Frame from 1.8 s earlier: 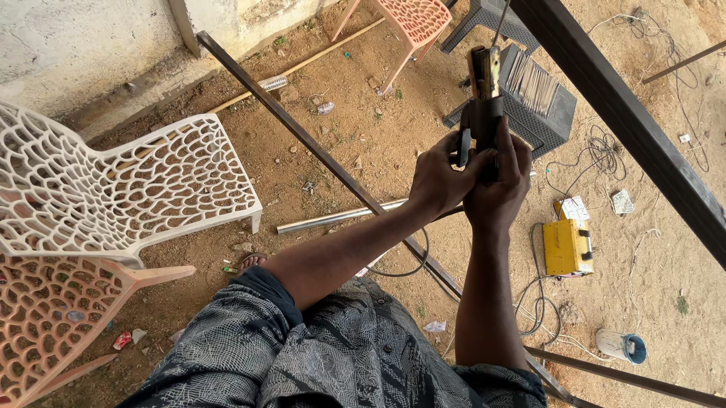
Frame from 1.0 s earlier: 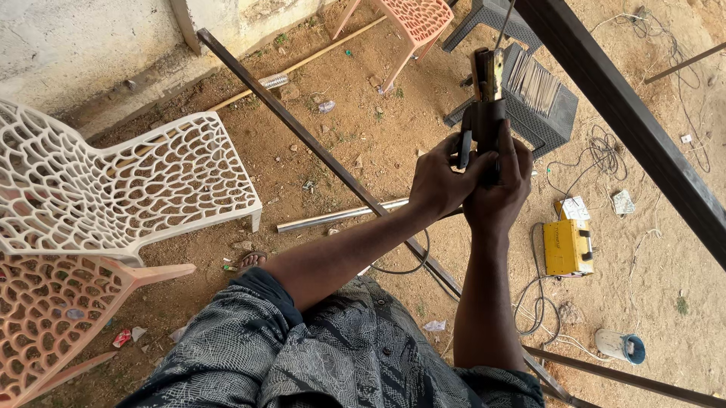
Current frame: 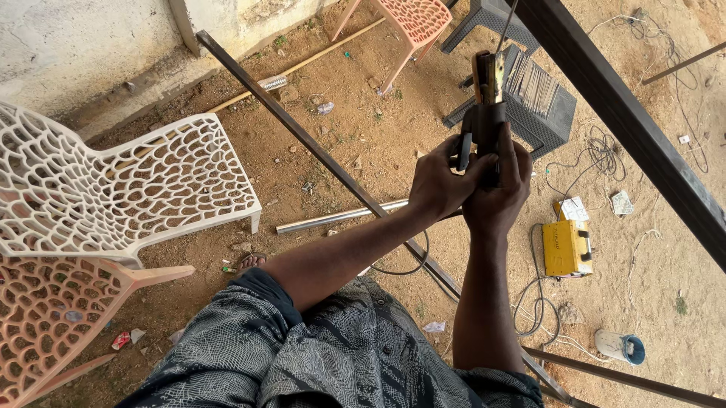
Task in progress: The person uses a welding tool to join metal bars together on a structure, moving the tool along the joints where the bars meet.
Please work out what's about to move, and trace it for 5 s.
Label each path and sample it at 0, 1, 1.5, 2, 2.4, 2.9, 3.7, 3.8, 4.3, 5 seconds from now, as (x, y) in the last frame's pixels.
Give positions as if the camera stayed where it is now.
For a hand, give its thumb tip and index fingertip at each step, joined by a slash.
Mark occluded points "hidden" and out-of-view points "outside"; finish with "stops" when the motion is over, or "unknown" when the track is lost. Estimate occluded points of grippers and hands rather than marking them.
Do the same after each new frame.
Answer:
left hand: (493, 162)/(474, 151) (492, 161)/(474, 147) (492, 163)/(476, 148) (491, 161)/(471, 142) (491, 161)/(471, 139) (491, 160)/(472, 141) (488, 158)/(469, 136) stops

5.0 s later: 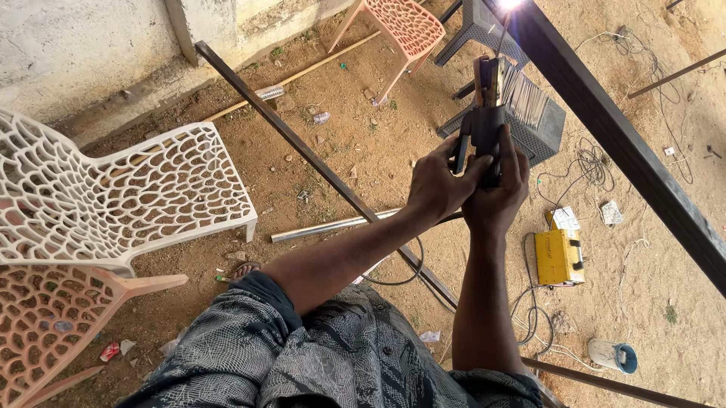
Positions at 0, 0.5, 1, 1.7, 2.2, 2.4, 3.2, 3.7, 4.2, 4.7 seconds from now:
black and orange welding electrode holder: (487, 124) (488, 127) (491, 129) (562, 194) (646, 318) (662, 340) (668, 332) (681, 338) (663, 329) (668, 331)
left hand: (489, 160)/(471, 140) (489, 167)/(470, 150) (491, 168)/(473, 151) (524, 213)/(520, 196) (588, 310)/(604, 291) (603, 336)/(630, 312) (608, 332)/(634, 300) (610, 333)/(641, 302) (608, 329)/(627, 300) (607, 329)/(633, 299)
right hand: (474, 157)/(507, 127) (478, 161)/(510, 134) (483, 161)/(513, 134) (501, 212)/(563, 211) (578, 301)/(647, 348) (602, 312)/(669, 369) (611, 300)/(675, 358) (614, 299)/(686, 364) (609, 298)/(672, 351) (606, 298)/(666, 358)

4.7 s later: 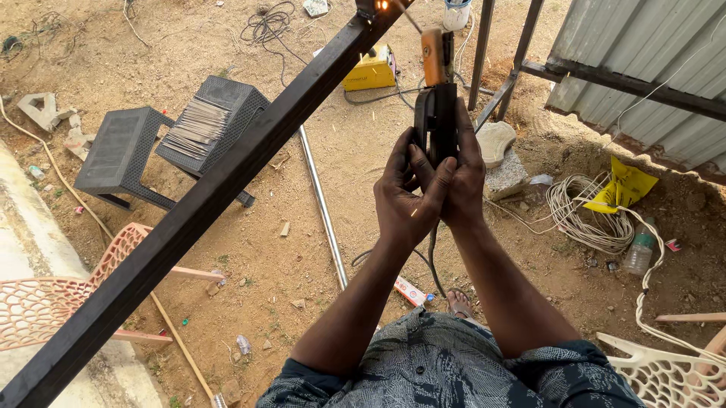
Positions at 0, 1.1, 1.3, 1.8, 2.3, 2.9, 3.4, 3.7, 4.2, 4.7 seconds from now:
black and orange welding electrode holder: (438, 107) (445, 159) (524, 217) (610, 270) (602, 273) (675, 326) (675, 314) (672, 309) (554, 286) (572, 292)
left hand: (451, 167)/(410, 130) (458, 202)/(429, 172) (521, 259)/(496, 226) (580, 305)/(563, 260) (633, 269)/(583, 173) (598, 190)/(580, 176) (551, 198)/(548, 196) (537, 271)/(530, 270) (521, 282)/(513, 291) (528, 290)/(528, 302)
right hand: (413, 153)/(459, 103) (427, 189)/(443, 165) (494, 242)/(536, 214) (585, 290)/(652, 281) (575, 302)/(622, 275) (645, 356)/(670, 313) (648, 341)/(671, 308) (652, 324)/(678, 313) (577, 331)/(601, 306) (576, 331)/(605, 308)

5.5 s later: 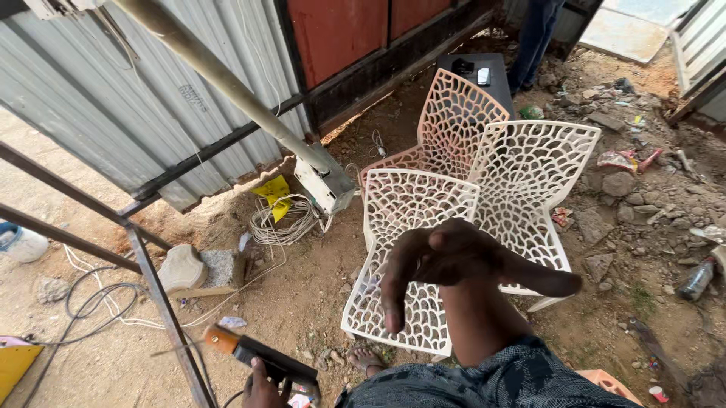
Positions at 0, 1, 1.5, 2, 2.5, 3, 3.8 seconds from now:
black and orange welding electrode holder: (259, 356) (274, 336) (283, 327) (310, 357) (287, 406) outside (237, 394)
left hand: (255, 360)/(267, 362) (277, 323)/(292, 321) (275, 339)/(296, 334) (311, 362)/(325, 359) (301, 404)/(317, 405) outside (255, 397)/(259, 397)
right hand: (518, 262)/(420, 237) (334, 332)/(317, 261) (305, 373)/(312, 342) (333, 370)/(337, 370) outside outside (267, 404)/(259, 389)

